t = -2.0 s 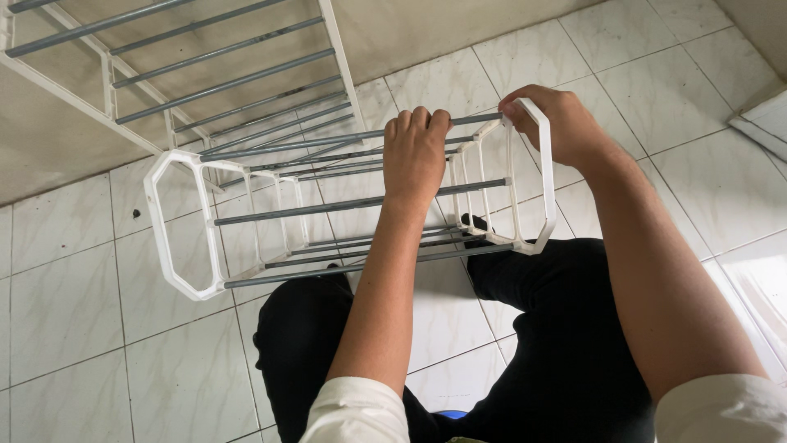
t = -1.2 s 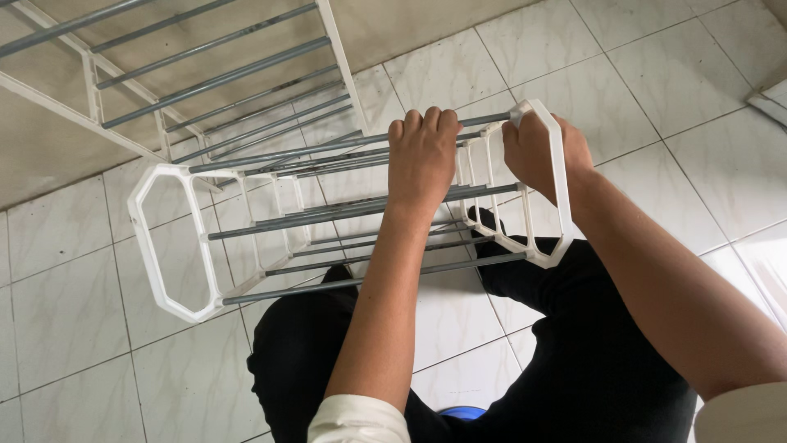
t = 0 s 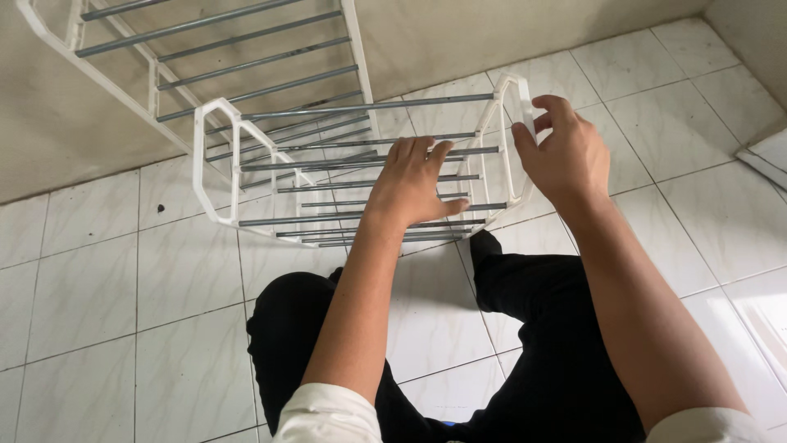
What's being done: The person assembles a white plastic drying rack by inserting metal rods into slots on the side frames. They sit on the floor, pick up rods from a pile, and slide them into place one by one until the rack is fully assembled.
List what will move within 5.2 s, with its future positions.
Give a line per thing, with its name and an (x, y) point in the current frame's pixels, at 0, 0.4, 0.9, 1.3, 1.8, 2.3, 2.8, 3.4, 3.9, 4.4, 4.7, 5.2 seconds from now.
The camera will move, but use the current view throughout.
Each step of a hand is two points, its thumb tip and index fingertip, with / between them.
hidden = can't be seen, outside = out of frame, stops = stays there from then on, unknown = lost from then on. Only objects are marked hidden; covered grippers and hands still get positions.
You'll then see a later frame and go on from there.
white plastic rack with grey metal rods: (363, 166) (367, 167) (363, 161) (387, 155) (453, 138) (492, 99) (471, 39) (453, 6) (448, 22) (447, 13) (450, 34) (450, 34)
white plastic rack with grey metal rods: (246, 68) (246, 68) (246, 68) (246, 68) (246, 68) (246, 68) (246, 68) (246, 68) (246, 68) (243, 69) (243, 84) (276, 114)
left hand: (461, 207)/(442, 145) (398, 191)/(372, 166) (349, 175)/(336, 160) (283, 184)/(260, 190) (359, 185)/(346, 172) (404, 136)/(386, 117) (377, 68)/(370, 53) (377, 38)/(351, 17) (360, 43)/(351, 26) (354, 73)/(348, 62) (349, 100)/(339, 92) (372, 143)/(366, 148)
right hand: (516, 130)/(538, 102) (488, 128)/(516, 90) (432, 174)/(429, 145) (472, 169)/(459, 157) (499, 164)/(471, 137) (527, 113)/(522, 95) (504, 61)/(501, 44) (487, 15)/(483, 1) (476, 25)/outside (436, 66)/(448, 21) (373, 94)/(383, 58) (364, 122)/(382, 101)

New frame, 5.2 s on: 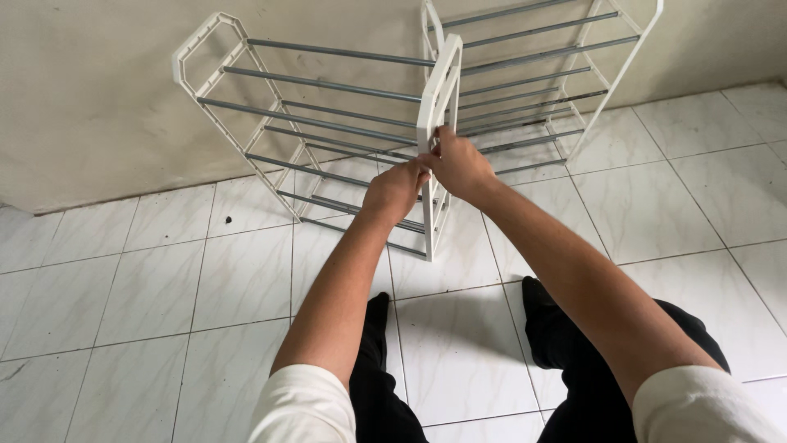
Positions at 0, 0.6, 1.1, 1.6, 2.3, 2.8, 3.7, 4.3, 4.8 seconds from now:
white plastic rack with grey metal rods: (338, 141) (397, 171) (433, 162) (462, 154) (485, 155) (491, 151) (482, 153) stops
left hand: (425, 174)/(418, 179) (404, 183)/(390, 147) (433, 183)/(422, 174) (431, 188)/(428, 170) (359, 190)/(343, 174) (371, 179)/(360, 158) (368, 181)/(364, 175) (366, 182)/(361, 172) (363, 181)/(355, 172)
right hand: (421, 155)/(439, 137) (539, 162)/(552, 156) (595, 139)/(630, 103) (500, 158)/(509, 150) (506, 158)/(521, 143) (399, 180)/(405, 160) (399, 170)/(409, 179) (390, 180)/(407, 173) (389, 179)/(406, 179)

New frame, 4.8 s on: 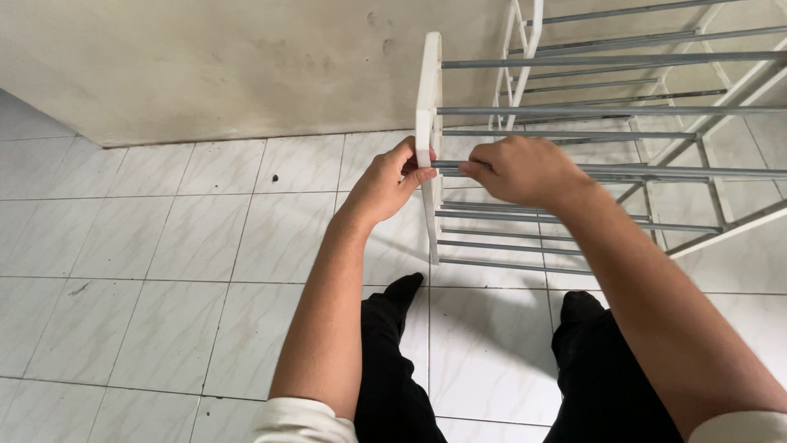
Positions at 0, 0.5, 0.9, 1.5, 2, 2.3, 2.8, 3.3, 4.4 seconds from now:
white plastic rack with grey metal rods: (575, 158) (574, 160) (572, 166) (565, 166) stops
left hand: (437, 171)/(430, 160) (438, 184)/(428, 165) (438, 183)/(427, 169) (432, 184)/(422, 169) (427, 179)/(417, 166) stops
right hand: (466, 172)/(483, 175) (458, 176)/(477, 176) (455, 168)/(470, 187) (451, 183)/(466, 183) (443, 182)/(465, 171) (446, 179)/(470, 175) (448, 176)/(470, 188) (445, 179)/(457, 168) (436, 177)/(458, 176)

